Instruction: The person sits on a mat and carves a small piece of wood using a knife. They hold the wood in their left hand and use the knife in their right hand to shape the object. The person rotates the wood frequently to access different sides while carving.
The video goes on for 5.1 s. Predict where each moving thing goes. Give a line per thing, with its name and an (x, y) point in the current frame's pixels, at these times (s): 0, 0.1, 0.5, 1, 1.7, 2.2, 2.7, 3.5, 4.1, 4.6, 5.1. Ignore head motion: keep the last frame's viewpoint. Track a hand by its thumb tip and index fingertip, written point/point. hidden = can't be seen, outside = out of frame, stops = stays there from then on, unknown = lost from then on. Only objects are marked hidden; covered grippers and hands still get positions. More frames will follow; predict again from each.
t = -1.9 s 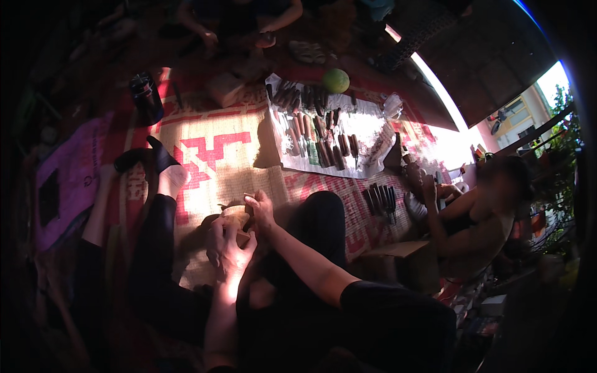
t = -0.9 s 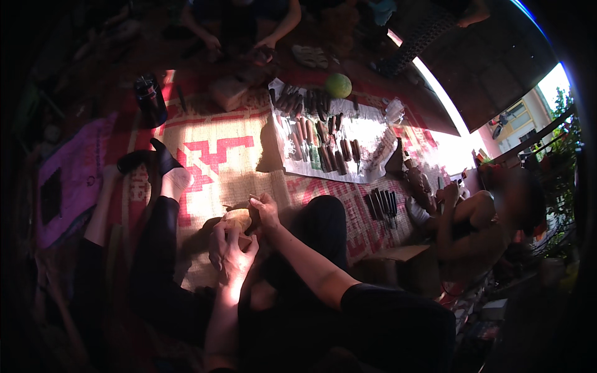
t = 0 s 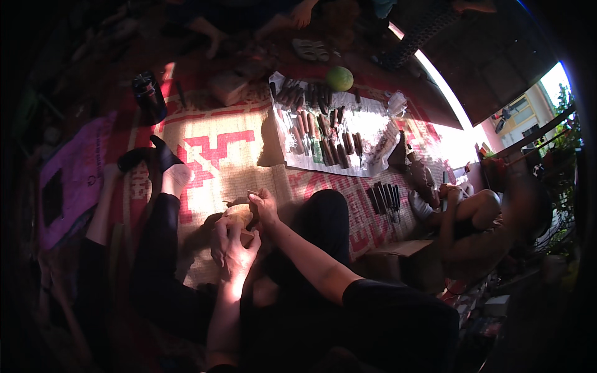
small carving knife: (252, 193) (253, 193) (254, 192) (251, 192) (245, 210) (244, 204) (249, 207) (259, 198) (250, 206) stops
right hand: (250, 194)/(253, 195) (251, 194)/(254, 196) (251, 194)/(255, 197) (247, 195)/(252, 196) (239, 210)/(245, 210) (241, 203)/(244, 204) (247, 206)/(248, 206) (254, 198)/(256, 199) (245, 206)/(250, 206) stops

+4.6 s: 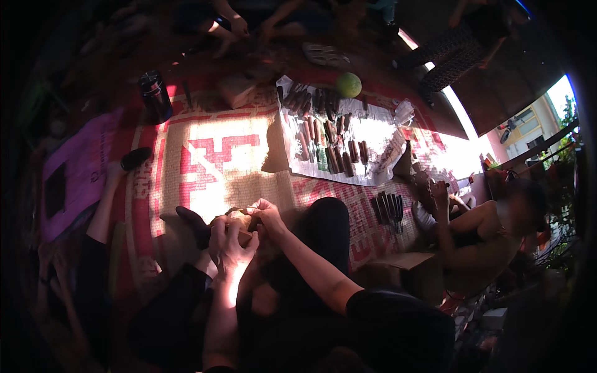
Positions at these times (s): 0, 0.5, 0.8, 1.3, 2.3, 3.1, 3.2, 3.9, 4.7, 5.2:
small carving knife: (251, 208) (252, 209) (255, 206) (251, 213) (254, 211) (270, 202) (268, 203) (255, 206) (261, 197) (261, 199)
left hand: (252, 234)/(241, 227) (253, 235)/(241, 227) (261, 240)/(249, 233) (260, 243)/(250, 233) (264, 245)/(253, 237) (251, 253)/(237, 235) (251, 253)/(237, 236) (250, 246)/(238, 238) (264, 254)/(254, 245) (265, 257)/(257, 251)
right hand: (248, 209)/(254, 209) (250, 208)/(255, 208) (251, 207)/(256, 207) (248, 215)/(254, 216) (249, 212)/(254, 212) (265, 205)/(269, 206) (264, 208)/(267, 208) (249, 207)/(252, 207) (257, 200)/(259, 200) (253, 202)/(254, 199)

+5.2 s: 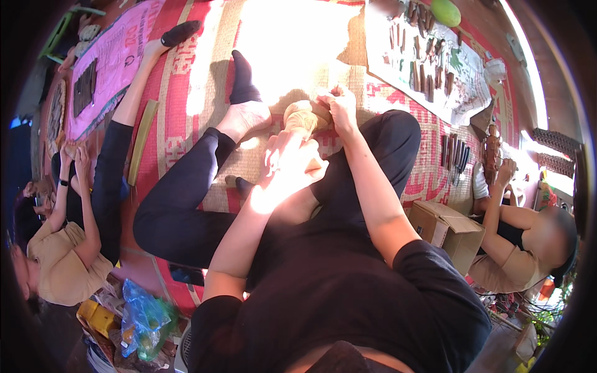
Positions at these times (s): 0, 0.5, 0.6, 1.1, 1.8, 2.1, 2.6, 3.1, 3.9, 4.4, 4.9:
small carving knife: (327, 94) (323, 100) (313, 105) (327, 99) (329, 103) (329, 102) (314, 102) (312, 102) (325, 96) stops
left hand: (319, 162)/(312, 153) (316, 162)/(310, 146) (316, 161)/(309, 145) (312, 158)/(302, 143) (299, 145)/(285, 131) (301, 144)/(287, 130) (305, 141)/(292, 128) (303, 142)/(291, 128) (304, 143)/(294, 130) (310, 152)/(300, 135) (313, 159)/(305, 143)
right hand: (318, 96)/(319, 93) (313, 98)/(315, 100) (307, 104)/(308, 105) (323, 99)/(322, 94) (326, 102)/(327, 99) (324, 103)/(325, 100) (315, 101)/(318, 101) (312, 102)/(316, 101) (316, 96)/(319, 97) stops

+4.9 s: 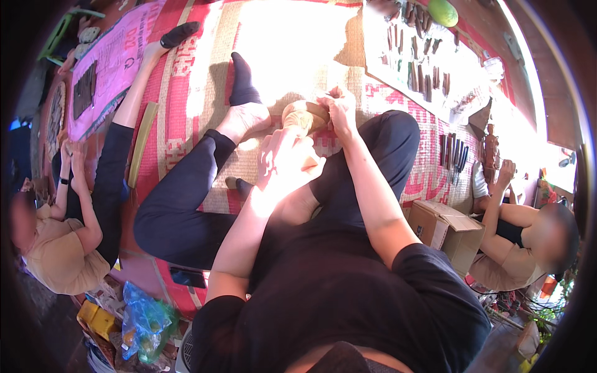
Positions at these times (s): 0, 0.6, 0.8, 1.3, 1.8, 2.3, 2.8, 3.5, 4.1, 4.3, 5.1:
small carving knife: (327, 96) (306, 99) (312, 92) (320, 90) (312, 102) (305, 103) (306, 100) (312, 92) (314, 103) (313, 92) (314, 102)
left hand: (317, 160)/(310, 144) (318, 153)/(308, 139) (325, 156)/(318, 143) (328, 162)/(323, 147) (329, 162)/(323, 148) (327, 160)/(320, 147) (327, 160)/(320, 145) (323, 155)/(315, 140) (319, 152)/(305, 139) stops
right hand: (319, 100)/(321, 98) (301, 102)/(306, 99) (306, 94)/(313, 94) (309, 95)/(315, 96) (304, 103)/(309, 102) (301, 106)/(305, 104) (302, 102)/(307, 100) (305, 95)/(311, 95) (306, 105)/(312, 106) (311, 91)/(316, 93) (307, 102)/(313, 103)

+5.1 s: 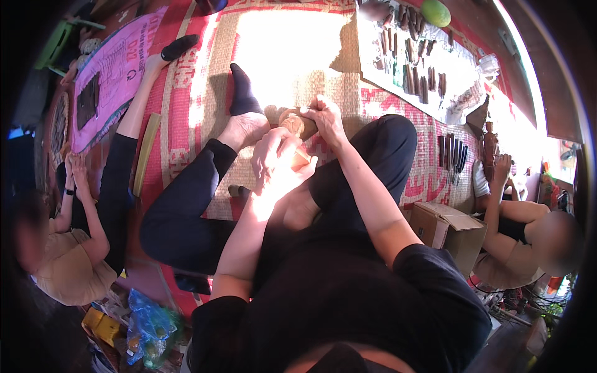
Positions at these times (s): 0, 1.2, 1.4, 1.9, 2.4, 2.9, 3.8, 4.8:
small carving knife: (309, 109) (320, 99) (313, 108) (318, 101) (322, 101) (315, 113) (318, 108) (310, 109)
left hand: (310, 156)/(299, 144) (303, 153)/(291, 142) (304, 150)/(292, 139) (307, 154)/(294, 143) (305, 151)/(292, 140) (295, 145)/(281, 136) (300, 145)/(285, 134) (307, 149)/(293, 137)
right hand: (303, 110)/(308, 110) (309, 103)/(310, 102) (308, 108)/(311, 107) (311, 102)/(313, 101) (315, 99)/(318, 98) (310, 112)/(307, 109) (315, 106)/(314, 102) (307, 108)/(308, 106)

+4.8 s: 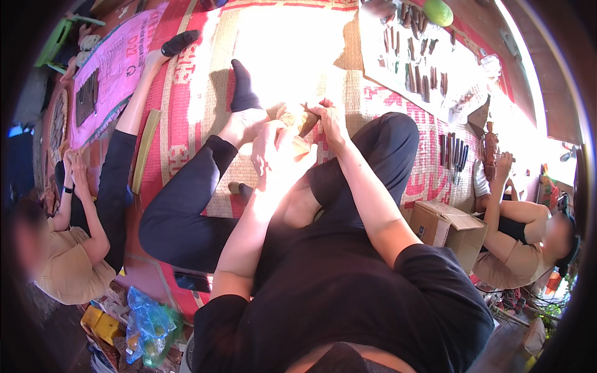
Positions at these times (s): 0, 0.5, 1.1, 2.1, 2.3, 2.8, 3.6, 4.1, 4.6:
small carving knife: (313, 105) (326, 100) (322, 100) (305, 105) (323, 112) (329, 117) (313, 105) (320, 107) (314, 105)
left hand: (310, 145)/(297, 133) (315, 149)/(305, 133) (312, 150)/(302, 135) (313, 152)/(303, 136) (310, 152)/(300, 137) (307, 148)/(297, 136) (303, 145)/(291, 131) (318, 150)/(308, 134) (323, 158)/(315, 142)
right hand: (310, 104)/(311, 103) (319, 101)/(318, 100) (315, 99)/(316, 99) (306, 107)/(306, 104) (317, 113)/(317, 110) (325, 118)/(325, 116) (315, 109)/(315, 108) (315, 106)/(316, 109) (312, 105)/(314, 105)

